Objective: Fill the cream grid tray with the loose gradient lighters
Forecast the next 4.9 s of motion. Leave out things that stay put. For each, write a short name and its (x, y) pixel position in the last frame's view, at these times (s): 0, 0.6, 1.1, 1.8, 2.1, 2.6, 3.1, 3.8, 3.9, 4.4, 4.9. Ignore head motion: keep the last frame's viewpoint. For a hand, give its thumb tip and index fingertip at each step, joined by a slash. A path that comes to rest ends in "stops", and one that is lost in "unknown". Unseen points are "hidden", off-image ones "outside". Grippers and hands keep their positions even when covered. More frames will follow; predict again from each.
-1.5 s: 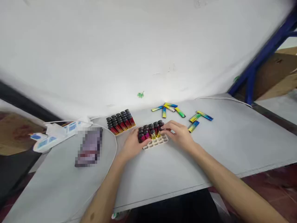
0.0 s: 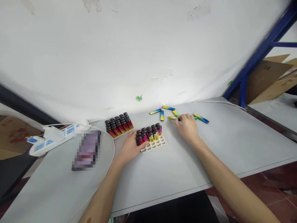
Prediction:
yellow gradient lighter: (174, 118) (171, 126) (174, 127) (174, 127) (174, 127) (168, 129) (163, 132) stops
blue-yellow gradient lighter: (162, 115) (162, 115) (162, 115) (162, 115) (162, 115) (162, 115) (162, 115) (162, 115) (162, 115) (163, 117) (168, 127)
right hand: (177, 119)/(178, 120) (173, 117)/(167, 126) (173, 121)/(176, 131) (172, 119)/(176, 131) (172, 120)/(174, 132) (165, 128)/(168, 129) (161, 134)/(165, 129) (161, 136)/(165, 133) (161, 137)/(165, 135) (163, 123)/(164, 120) (168, 130)/(167, 127)

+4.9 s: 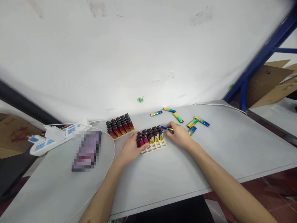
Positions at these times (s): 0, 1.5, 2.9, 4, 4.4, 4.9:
blue-yellow gradient lighter: (168, 129) (177, 126) (172, 128) (143, 142) stops
left hand: (148, 142)/(144, 135) (148, 143)/(144, 136) (144, 148)/(142, 129) (149, 149)/(148, 133) (148, 149)/(147, 136) (149, 149)/(147, 137)
right hand: (168, 131)/(167, 128) (177, 117)/(177, 130) (170, 128)/(173, 133) (145, 147)/(141, 144) (144, 146)/(142, 142) (144, 144)/(143, 143)

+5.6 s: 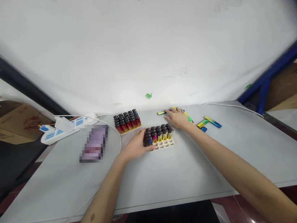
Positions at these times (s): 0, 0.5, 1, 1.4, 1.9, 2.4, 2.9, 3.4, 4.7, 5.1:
blue-yellow gradient lighter: (162, 113) (174, 121) (187, 122) (189, 124) (188, 126) (188, 126) (184, 129) (161, 141) (156, 138) (157, 139)
blue-yellow gradient lighter: (176, 110) (176, 116) stops
left hand: (156, 146)/(152, 131) (155, 145)/(151, 131) (154, 144)/(151, 131) (154, 143)/(150, 131) (154, 144)/(150, 131) (154, 143)/(150, 131) (154, 143)/(150, 131) (156, 145)/(149, 125) (159, 144)/(146, 120) (157, 144)/(147, 121)
right hand: (165, 116)/(165, 110) (174, 123)/(176, 122) (186, 119)/(187, 123) (190, 116)/(183, 122) (188, 120)/(189, 131) (187, 119)/(188, 131) (186, 120)/(179, 130) (163, 142)/(159, 138) (157, 138)/(157, 137) (161, 136)/(159, 135)

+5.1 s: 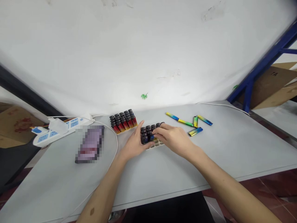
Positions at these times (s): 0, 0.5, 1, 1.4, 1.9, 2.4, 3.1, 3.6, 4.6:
blue-yellow gradient lighter: (172, 116) (172, 116) (172, 116) (172, 116) (172, 116) (179, 121) (176, 122) (181, 123) (178, 122)
left hand: (153, 143)/(143, 121) (151, 138)/(147, 124) (151, 139)/(149, 127) (153, 142)/(144, 121) stops
right hand: (157, 135)/(154, 134) (152, 136)/(150, 134) (160, 136)/(157, 136) (165, 126)/(162, 124) (176, 118)/(177, 117) (180, 113)/(174, 117) (176, 115)/(171, 118) (181, 117)/(182, 127) (179, 115)/(174, 124)

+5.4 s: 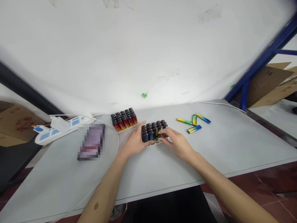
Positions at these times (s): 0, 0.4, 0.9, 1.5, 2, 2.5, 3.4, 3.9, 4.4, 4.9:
blue-yellow gradient lighter: (194, 129) (194, 129) (193, 128) (186, 126) (181, 127) (186, 130) (184, 130) (172, 134) (162, 134) (160, 133)
right hand: (161, 138)/(158, 135) (161, 135)/(155, 130) (189, 126)/(196, 122) (180, 124)/(176, 123) (179, 121)/(178, 125) (184, 122)/(184, 135) (182, 122)/(182, 135) (169, 136)/(170, 135) (164, 136)/(161, 132) (176, 131)/(173, 126)

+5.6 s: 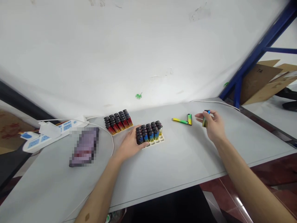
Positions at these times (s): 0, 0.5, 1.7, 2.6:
blue-yellow gradient lighter: (206, 118) (182, 126) (184, 129) (163, 133)
right hand: (203, 111)/(205, 112) (180, 121)/(177, 122) (183, 120)/(184, 134) (164, 134)/(164, 130)

